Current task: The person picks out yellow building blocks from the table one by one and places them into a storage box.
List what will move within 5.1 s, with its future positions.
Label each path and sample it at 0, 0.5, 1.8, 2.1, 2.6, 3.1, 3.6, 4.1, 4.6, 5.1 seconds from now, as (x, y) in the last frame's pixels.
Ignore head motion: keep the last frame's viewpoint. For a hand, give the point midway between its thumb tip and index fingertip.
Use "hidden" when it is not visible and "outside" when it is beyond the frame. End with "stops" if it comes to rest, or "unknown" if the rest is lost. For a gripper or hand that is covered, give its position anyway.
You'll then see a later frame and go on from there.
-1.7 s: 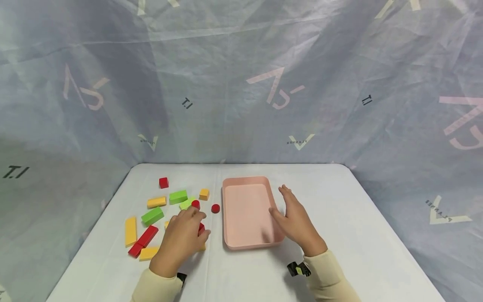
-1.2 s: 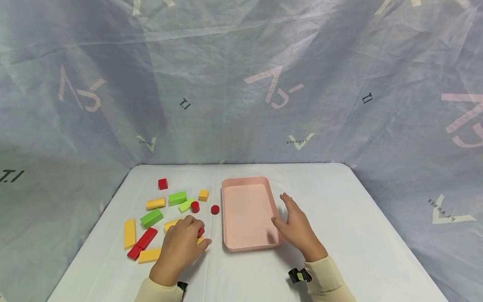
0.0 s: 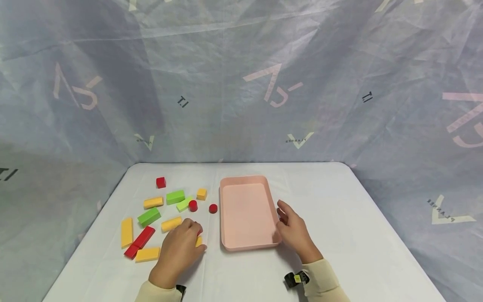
yellow cube block: (199, 241) (199, 242) (206, 239) (211, 235) (216, 229) (220, 226) (231, 226) (235, 229) (237, 231) (236, 232)
left hand: (203, 243) (202, 245) (207, 241) (211, 235) (215, 230) (221, 227) (230, 228) (234, 231) stops

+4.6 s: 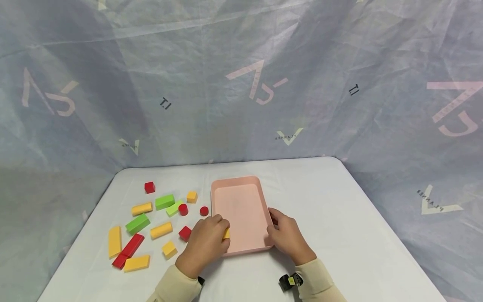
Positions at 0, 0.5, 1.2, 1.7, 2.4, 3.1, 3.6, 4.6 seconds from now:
left hand: (226, 235) (226, 237) (227, 240) (227, 239) (213, 226) (185, 221) (174, 224) (166, 227)

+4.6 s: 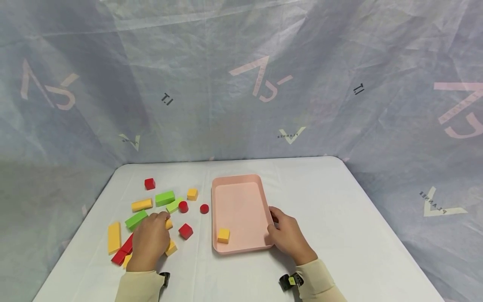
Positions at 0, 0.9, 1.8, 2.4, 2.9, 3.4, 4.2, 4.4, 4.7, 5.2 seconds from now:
yellow cylinder block: (168, 224) (177, 216) (196, 212) (209, 207) (218, 204) (227, 203) (233, 207) (232, 208) (232, 210) (231, 214)
left hand: (166, 225) (177, 217) (196, 213) (207, 207) (216, 203) (226, 203) (231, 208) (231, 209) (232, 211) (231, 215)

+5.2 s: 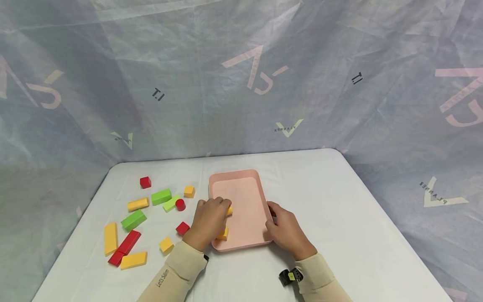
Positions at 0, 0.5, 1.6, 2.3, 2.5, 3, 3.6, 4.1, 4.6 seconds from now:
left hand: (228, 212) (228, 214) (227, 207) (220, 203) (217, 202) (209, 196) (206, 195) (203, 196) (201, 197)

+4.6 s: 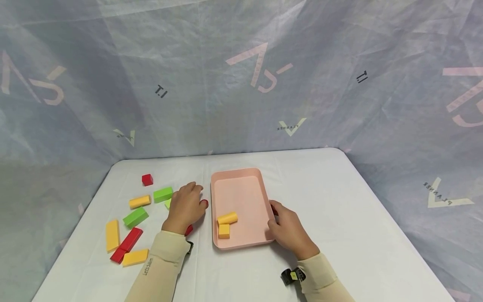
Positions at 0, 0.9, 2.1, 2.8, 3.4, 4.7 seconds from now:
yellow cube block: hidden hidden hidden (201, 191) (210, 191) (219, 195)
left hand: (203, 196) (200, 198) (198, 195) (203, 190) (211, 189) (221, 194)

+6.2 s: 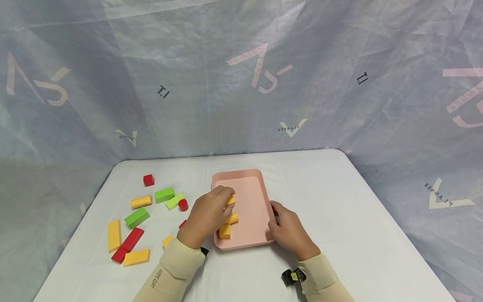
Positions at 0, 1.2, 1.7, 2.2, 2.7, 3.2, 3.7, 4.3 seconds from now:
yellow cube block: (231, 200) (240, 206) (243, 209) (245, 213) (246, 218) (245, 221) (246, 224) (246, 225)
left hand: (234, 200) (242, 206) (244, 208) (247, 212) (248, 217) (247, 221) stops

